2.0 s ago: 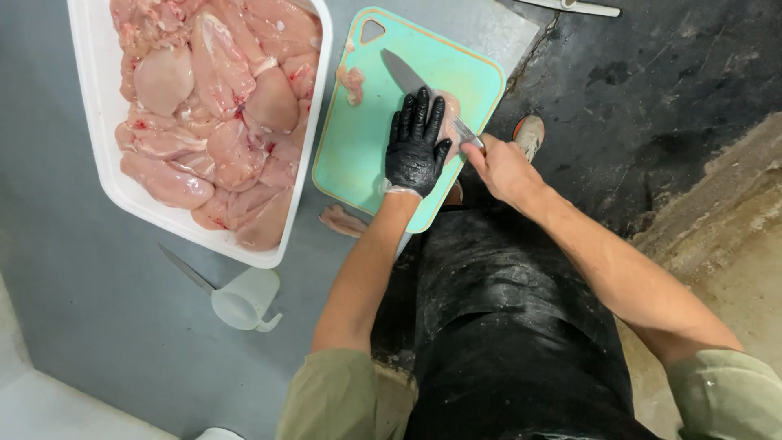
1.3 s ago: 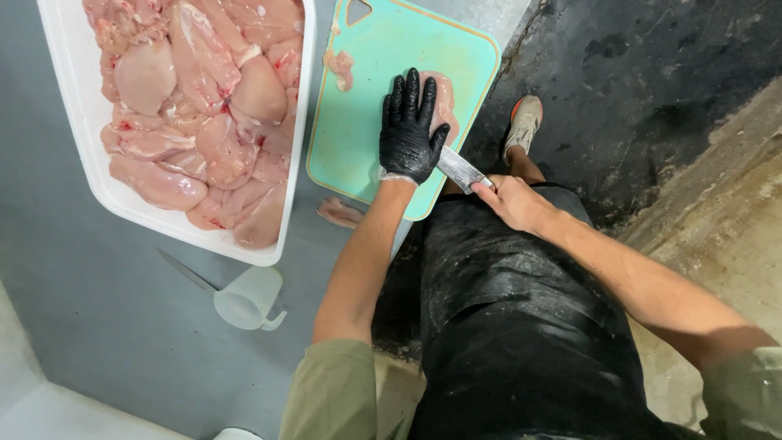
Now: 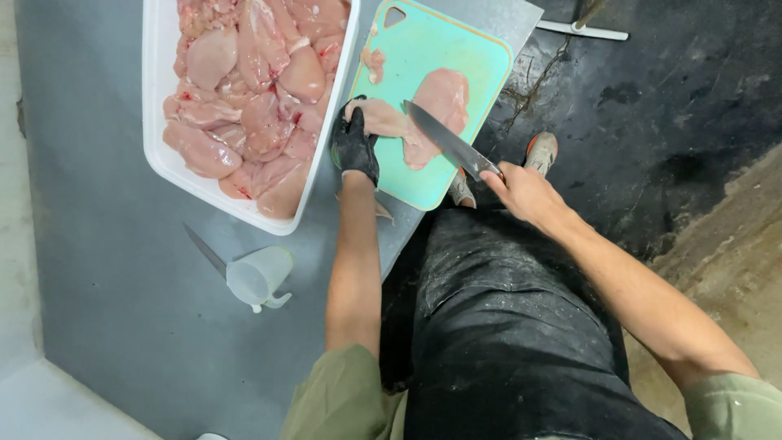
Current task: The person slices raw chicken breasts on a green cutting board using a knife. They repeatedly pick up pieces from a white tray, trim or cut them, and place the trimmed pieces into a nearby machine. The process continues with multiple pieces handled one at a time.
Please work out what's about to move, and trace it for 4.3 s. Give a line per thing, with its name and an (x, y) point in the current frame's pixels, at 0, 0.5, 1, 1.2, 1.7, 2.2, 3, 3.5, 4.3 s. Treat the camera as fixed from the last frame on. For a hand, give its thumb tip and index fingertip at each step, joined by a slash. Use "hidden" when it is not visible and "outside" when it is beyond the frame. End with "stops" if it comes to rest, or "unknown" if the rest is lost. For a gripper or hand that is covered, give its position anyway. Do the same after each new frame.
large chef's knife: (463, 153) (452, 169) (465, 176) (502, 138) (508, 125) (466, 94) (465, 165) (454, 205) (446, 142)
thin chicken slice: (381, 119) (373, 145) (341, 201) (347, 197) stops
left hand: (362, 95)/(351, 98) (341, 145)/(333, 142) (361, 211)/(342, 193) (413, 203)/(396, 176) (464, 121)/(461, 81) (466, 122)/(459, 82) (469, 129)/(458, 81) (449, 98)/(435, 68) (362, 100)/(350, 90)
right hand: (485, 175)/(505, 191) (473, 187)/(497, 198) (496, 203)/(521, 216) (521, 172)/(541, 193) (529, 151)/(540, 175) (476, 121)/(495, 142) (478, 181)/(490, 199) (474, 223)/(487, 239) (463, 167)/(482, 182)

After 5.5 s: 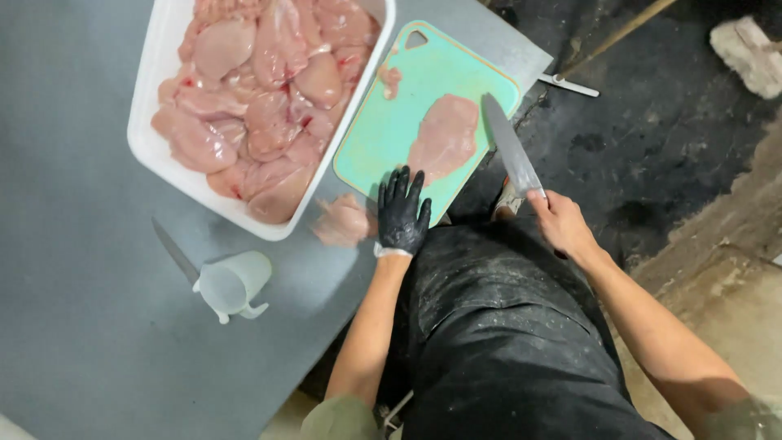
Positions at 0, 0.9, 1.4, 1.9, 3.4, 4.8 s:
large chef's knife: (517, 163) (474, 131) (479, 164) (461, 172) (438, 175) (479, 237)
thin chicken slice: hidden hidden hidden hidden (379, 162) (349, 220)
left hand: (428, 200)/(422, 173) (469, 154)/(466, 113) (471, 155)/(465, 113) (476, 160)/(466, 109) (365, 147)/(343, 145) (357, 242)/(334, 223)
right hand: (530, 199)/(540, 222) (484, 154)/(497, 176) (491, 176)/(505, 197) (468, 181)/(485, 202) (454, 200)/(469, 214) (503, 253)/(526, 258)

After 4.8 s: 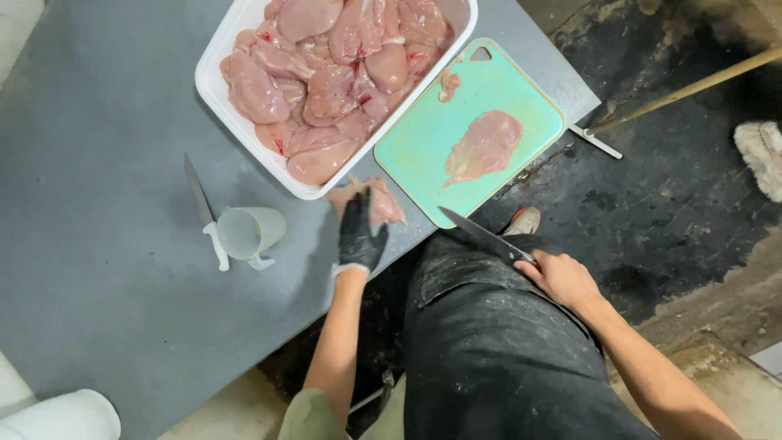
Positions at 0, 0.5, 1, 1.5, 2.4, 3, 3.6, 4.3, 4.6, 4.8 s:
large chef's knife: (495, 243) (580, 230) (561, 214) (538, 219) (554, 236) (567, 248) (561, 237) (532, 227) (528, 227) (520, 225)
raw chicken breast: (484, 145) (497, 141) (378, 214) stops
raw chicken breast: (320, 163) (320, 163) (320, 163) (326, 158) (375, 123) (467, 133) (456, 171) stops
left hand: (378, 219)/(364, 194) (510, 132)/(508, 108) (369, 205)/(353, 199) (338, 169)/(306, 146) (407, 152)/(396, 135) (452, 126)/(460, 127) (460, 179)/(436, 166) (452, 159)/(448, 152) (455, 151)/(450, 144) (446, 150)/(444, 144)
right hand: (515, 263)/(534, 273) (586, 263)/(605, 286) (577, 244)/(604, 266) (558, 253)/(584, 274) (562, 271)/(583, 297) (577, 284)/(590, 309) (570, 274)/(584, 297) (551, 265)/(565, 282) (548, 267)/(562, 282) (542, 262)/(555, 278)

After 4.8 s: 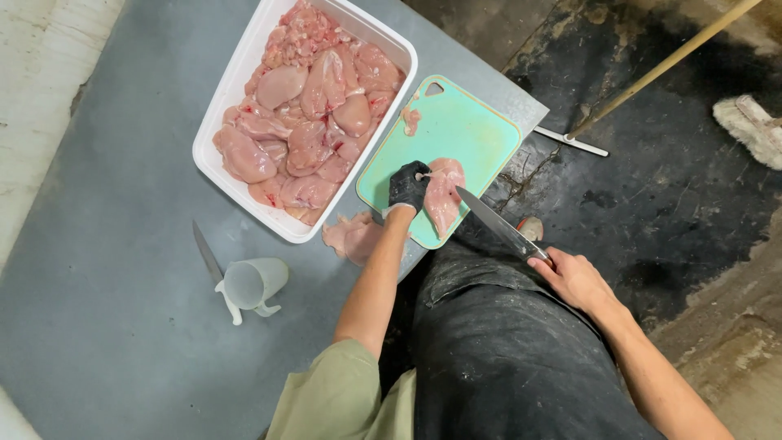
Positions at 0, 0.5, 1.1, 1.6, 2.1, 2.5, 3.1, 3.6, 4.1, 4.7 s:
large chef's knife: (505, 231) (467, 200) (478, 237) (508, 231) (534, 221) (524, 216) (489, 212) (447, 206) (430, 221) (538, 213)
small chicken tenderloin: hidden hidden hidden hidden hidden hidden (427, 185) (425, 191) (421, 194) (454, 129)
left hand: (428, 175)/(426, 170) (425, 182)/(423, 178) (403, 171)/(398, 167) (438, 165)/(420, 150) (460, 216)/(455, 190) (440, 214)/(446, 191) (433, 187)/(423, 182) (432, 191)/(428, 186) (423, 189)/(416, 182) (449, 174)/(436, 141)
right hand: (532, 262)/(549, 275) (483, 218)/(504, 233) (508, 248)/(529, 257) (534, 262)/(554, 277) (553, 257)/(574, 276) (547, 251)/(566, 268) (512, 231)/(531, 247) (466, 221)/(487, 235) (451, 232)/(470, 241) (553, 245)/(570, 264)

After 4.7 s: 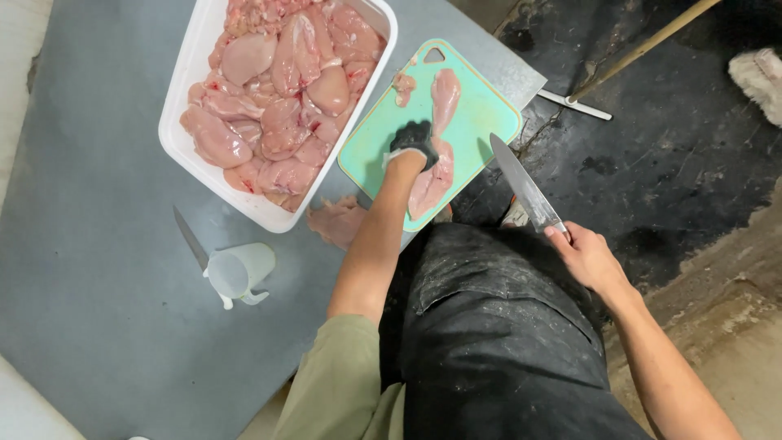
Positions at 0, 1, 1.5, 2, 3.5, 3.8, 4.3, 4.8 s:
large chef's knife: (533, 198) (513, 161) (495, 162) (481, 164) (482, 171) (488, 188) (531, 185) (476, 199)
raw chicken breast: (431, 178) (381, 163) stops
small chicken tenderloin: (445, 100) (445, 109) (452, 123) (452, 129) (450, 138) (450, 135) (428, 160) (331, 221)
left hand: (440, 151)/(426, 114) (442, 126)/(435, 100) (459, 135)/(445, 108) (463, 135)/(444, 106) (439, 128)/(428, 115) (439, 125)/(430, 114) (421, 158)/(405, 143) (365, 190)/(345, 180)
right hand: (547, 232)/(565, 252) (527, 190)/(543, 213) (511, 188)/(528, 209) (492, 189)/(507, 206) (498, 199)/(513, 215) (504, 217)/(519, 231) (547, 223)/(563, 245) (499, 228)/(517, 242)

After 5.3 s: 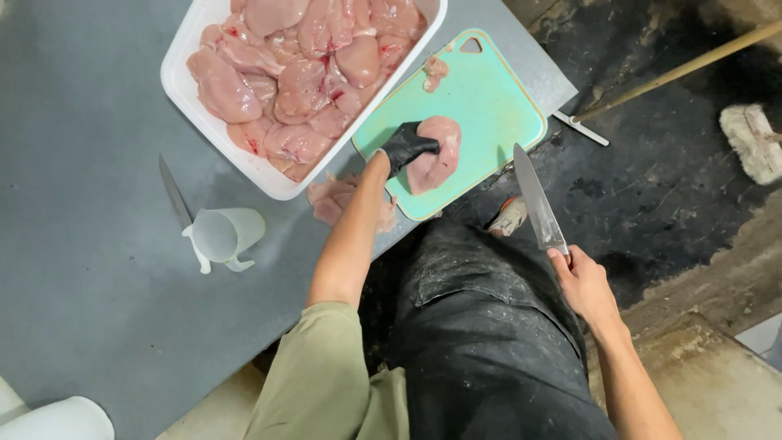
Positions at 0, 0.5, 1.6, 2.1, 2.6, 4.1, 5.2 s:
large chef's knife: (541, 215) (545, 207) (519, 149) (494, 126) (505, 147) (473, 182) (464, 132)
raw chicken breast: (435, 154) (462, 129) (478, 116) (476, 112) (476, 106) (479, 116) (459, 130)
left hand: (443, 144)/(435, 129) (454, 156)/(454, 135) (471, 127)/(471, 93) (475, 128)/(472, 91) (476, 127)/(473, 89) (477, 130)/(466, 89) (414, 91)/(409, 85)
right hand: (552, 254)/(561, 274) (553, 246)/(562, 262) (537, 178)/(542, 195) (504, 156)/(514, 178) (520, 163)/(536, 184) (491, 201)/(502, 220) (479, 159)/(492, 182)

